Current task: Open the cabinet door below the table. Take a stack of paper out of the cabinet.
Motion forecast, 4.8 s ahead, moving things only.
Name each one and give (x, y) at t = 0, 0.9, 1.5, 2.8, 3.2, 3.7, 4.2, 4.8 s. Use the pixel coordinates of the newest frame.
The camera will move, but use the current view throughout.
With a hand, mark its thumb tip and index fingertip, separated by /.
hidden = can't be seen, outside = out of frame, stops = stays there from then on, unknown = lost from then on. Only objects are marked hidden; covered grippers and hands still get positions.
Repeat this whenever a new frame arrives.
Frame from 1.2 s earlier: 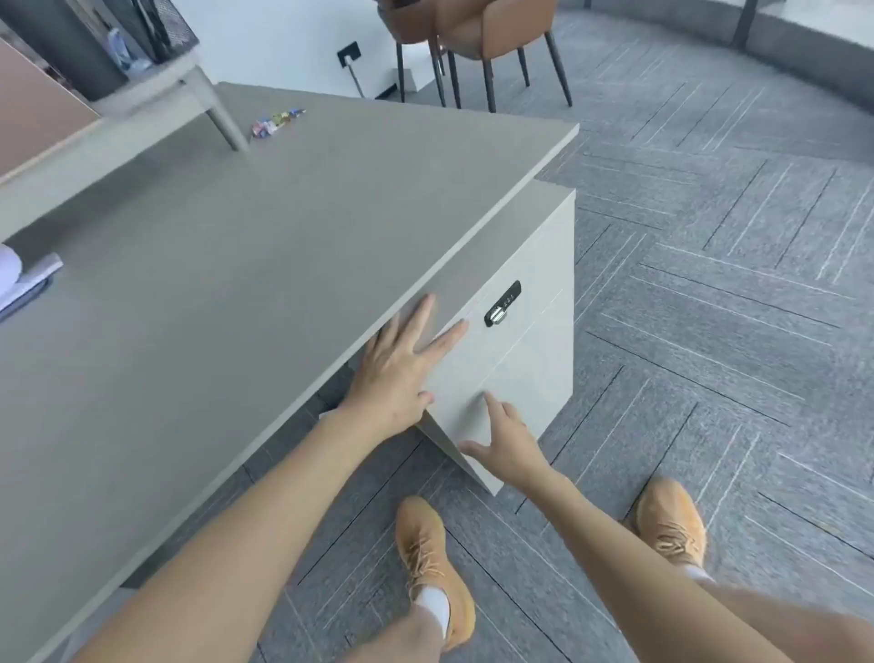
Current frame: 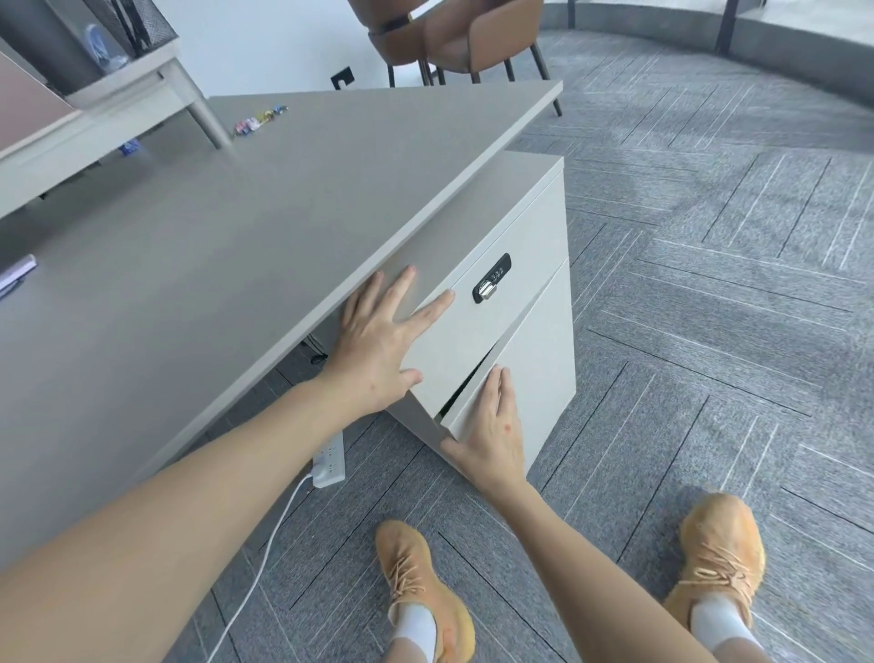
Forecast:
grey cabinet door: (527, 372) (629, 388) (647, 370) (683, 357) stops
stack of white paper: hidden (490, 411) (490, 411) (490, 411) (490, 411) (479, 395) (506, 420) (519, 432)
left hand: (419, 368)/(448, 284) (417, 374)/(447, 281) (416, 372)/(445, 283) (520, 441)/(504, 434) (520, 436)/(501, 444) (497, 442)/(487, 446) (538, 465)/(505, 481) (527, 464)/(526, 470)
right hand: (436, 434)/(499, 367) (726, 412)/(727, 406) (678, 369)/(724, 323) (558, 409)/(569, 397) (545, 401)/(553, 398) (533, 401)/(535, 391) (561, 425)/(567, 419) (555, 423)/(562, 421)

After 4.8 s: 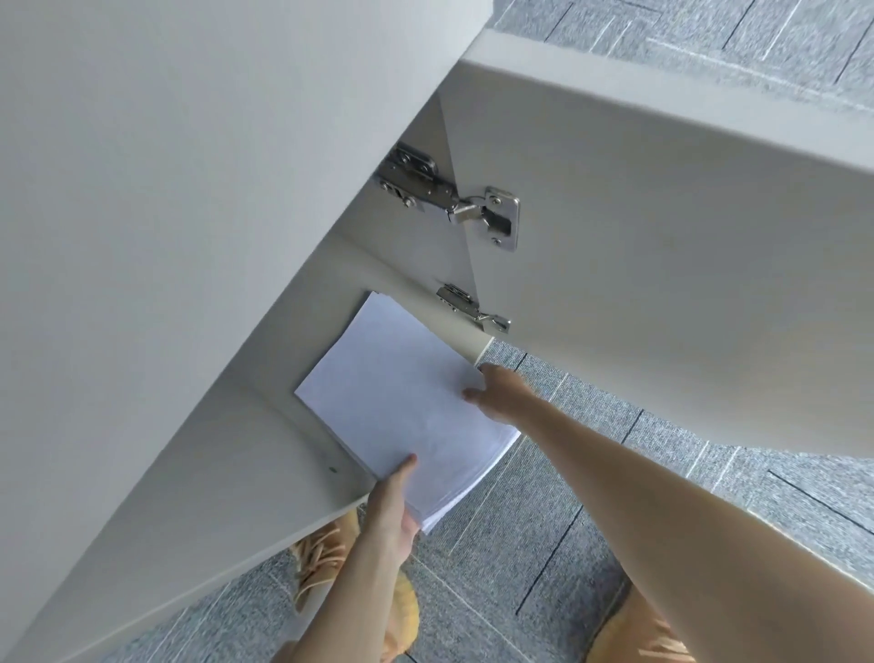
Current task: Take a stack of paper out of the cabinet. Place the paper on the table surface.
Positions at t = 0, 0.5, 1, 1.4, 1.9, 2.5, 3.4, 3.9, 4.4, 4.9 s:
stack of white paper: (407, 406) (441, 480) hidden hidden hidden hidden hidden hidden hidden hidden
left hand: (417, 457)/(418, 455) (455, 560)/(432, 512) unknown
right hand: (463, 390)/(475, 378) (526, 451)/(531, 426) unknown

